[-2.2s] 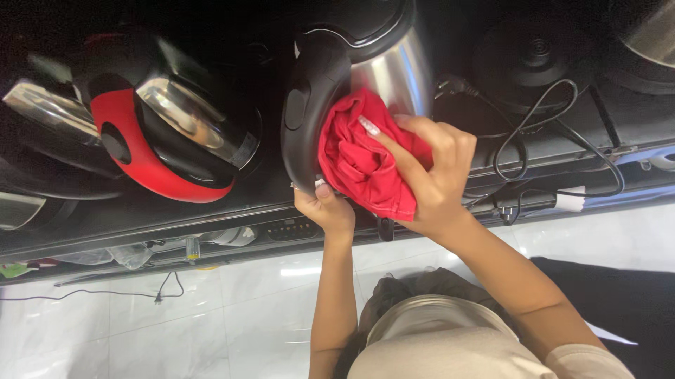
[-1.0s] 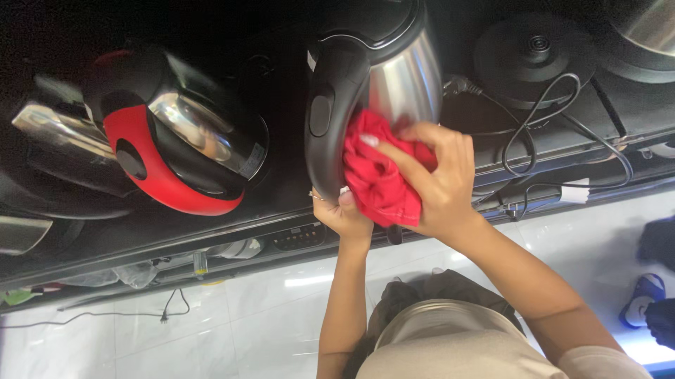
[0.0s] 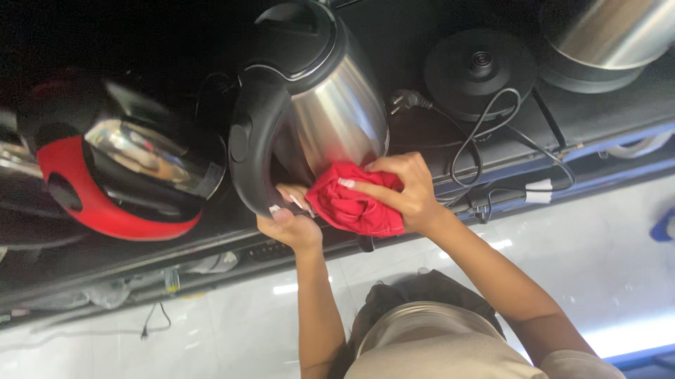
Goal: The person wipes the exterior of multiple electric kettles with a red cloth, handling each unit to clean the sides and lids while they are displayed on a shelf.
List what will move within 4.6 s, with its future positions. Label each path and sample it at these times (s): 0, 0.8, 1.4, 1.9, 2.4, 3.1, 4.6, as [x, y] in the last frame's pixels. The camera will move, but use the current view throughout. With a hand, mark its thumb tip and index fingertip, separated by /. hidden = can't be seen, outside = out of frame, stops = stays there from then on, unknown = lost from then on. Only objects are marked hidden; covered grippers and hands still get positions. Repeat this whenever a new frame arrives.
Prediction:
red cloth: [355, 199] [411, 143] [341, 195] [349, 186] [407, 152] [340, 252] [322, 177]
steel kettle with black handle: [311, 111] [306, 108] [295, 108] [291, 110] [299, 107] [308, 109] [304, 75]
left hand: [278, 216]/[290, 199] [309, 224]/[310, 204] [299, 219]/[291, 197] [291, 221]/[293, 201] [362, 217]/[347, 192] [361, 251]/[326, 219] [343, 175]/[332, 166]
right hand: [363, 201]/[356, 173] [394, 171]/[416, 125] [342, 202]/[338, 171] [339, 198]/[342, 161] [386, 173]/[408, 136] [394, 286]/[365, 231] [416, 135]/[385, 108]

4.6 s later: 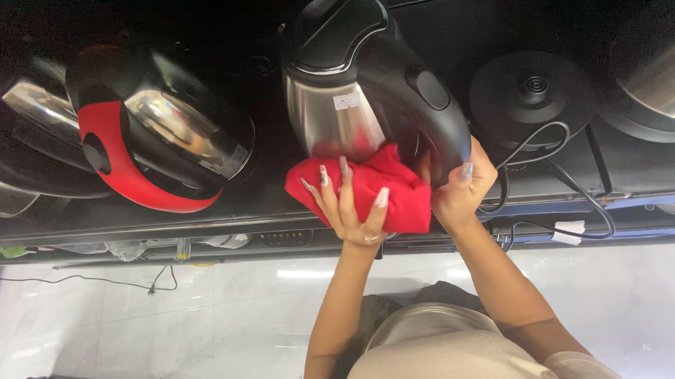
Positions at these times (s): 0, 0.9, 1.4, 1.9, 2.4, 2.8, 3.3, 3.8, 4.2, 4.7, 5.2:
red cloth: [362, 191] [331, 176] [347, 186] [353, 191] [358, 195] [315, 179] [304, 170] [315, 160] [346, 161] [355, 174] [365, 183]
left hand: [382, 192]/[375, 182] [346, 172]/[308, 155] [388, 177]/[345, 158] [381, 187]/[347, 169] [384, 189]/[371, 185] [317, 171]/[289, 160] [309, 166]/[272, 161] [332, 144]/[258, 160] [381, 163]/[346, 154] [391, 180]/[376, 167] [402, 177]/[399, 175]
right hand: [468, 168]/[437, 132] [478, 171]/[442, 139] [482, 170]/[441, 137] [485, 170]/[444, 137] [481, 169]/[442, 137] [486, 163]/[442, 137] [494, 157]/[446, 132] [493, 160]/[442, 128] [491, 156]/[441, 128] [495, 152]/[442, 127] [492, 157]/[448, 126]

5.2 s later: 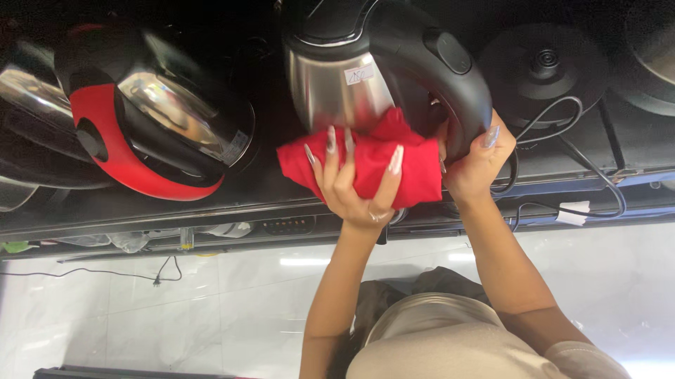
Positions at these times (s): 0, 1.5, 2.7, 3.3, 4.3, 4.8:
red cloth: [364, 163] [557, 211] [394, 176] [388, 148] [399, 140] [412, 137]
steel kettle with black handle: [369, 68] [409, 86] [361, 93] [348, 74] [333, 73] [333, 71]
left hand: [401, 157]/[398, 153] [518, 283]/[509, 172] [343, 187]/[335, 175] [333, 172]/[328, 166] [308, 168]/[305, 148] [300, 166]/[304, 150]
right hand: [495, 130]/[449, 102] [515, 226]/[616, 199] [407, 202]/[420, 161] [394, 176]/[408, 130] [408, 160]/[423, 103] [416, 141]/[442, 95]

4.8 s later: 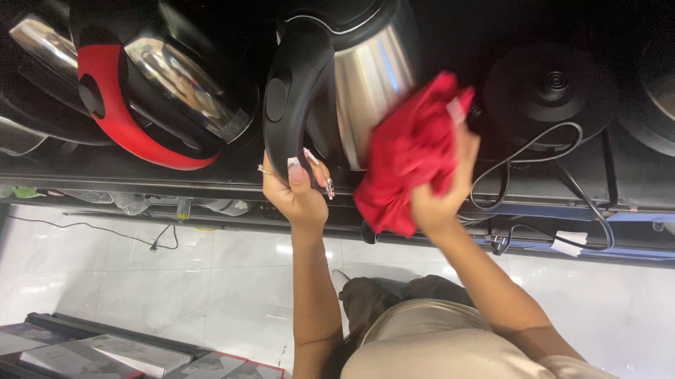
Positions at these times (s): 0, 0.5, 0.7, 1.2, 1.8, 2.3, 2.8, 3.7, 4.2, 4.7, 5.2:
red cloth: [413, 153] [412, 140] [362, 159] [374, 156] [406, 117] [442, 114] [436, 134] [366, 170] [454, 156] [415, 233] [392, 182]
steel kettle with black handle: [341, 76] [342, 79] [346, 76] [347, 78] [337, 81] [338, 86] [333, 91] [328, 85] [351, 97] [340, 161] [340, 161]
left hand: [294, 168]/[303, 151] [299, 171]/[304, 152] [301, 169]/[304, 149] [301, 171]/[304, 151] [297, 175]/[302, 152] [304, 168]/[306, 150] [306, 169]/[309, 158] [301, 171]/[302, 152] [379, 189]/[372, 159] [427, 293]/[379, 215] [322, 200]/[275, 168]
right hand: [418, 157]/[449, 115] [398, 170]/[419, 120] [379, 187]/[386, 133] [388, 185]/[400, 135] [401, 148]/[450, 92] [429, 123]/[483, 77] [430, 149]/[472, 106] [381, 190]/[381, 136] [439, 178]/[479, 115] [428, 242]/[485, 201] [386, 211]/[414, 192]

